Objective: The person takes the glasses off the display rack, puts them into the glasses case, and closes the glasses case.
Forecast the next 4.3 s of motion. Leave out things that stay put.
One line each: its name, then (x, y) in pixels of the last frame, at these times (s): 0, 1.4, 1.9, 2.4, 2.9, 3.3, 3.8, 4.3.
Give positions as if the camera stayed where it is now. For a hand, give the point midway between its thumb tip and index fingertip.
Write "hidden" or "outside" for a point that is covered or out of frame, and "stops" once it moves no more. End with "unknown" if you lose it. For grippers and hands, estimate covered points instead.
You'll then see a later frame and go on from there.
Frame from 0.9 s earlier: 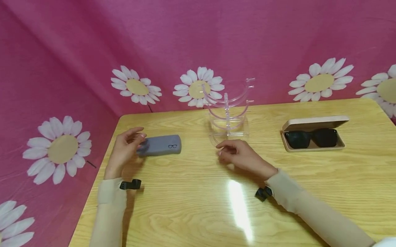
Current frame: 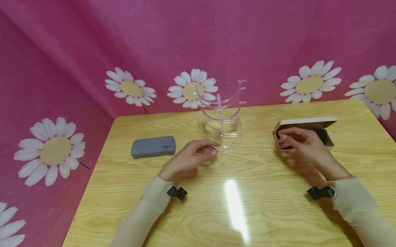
left hand: (219, 149) (276, 128) (279, 126) (280, 127) (281, 128) (281, 129) (282, 132) (277, 134)
right hand: (279, 134) (333, 120) (328, 119) (326, 122) (326, 123) (327, 124) (328, 125) (323, 130)

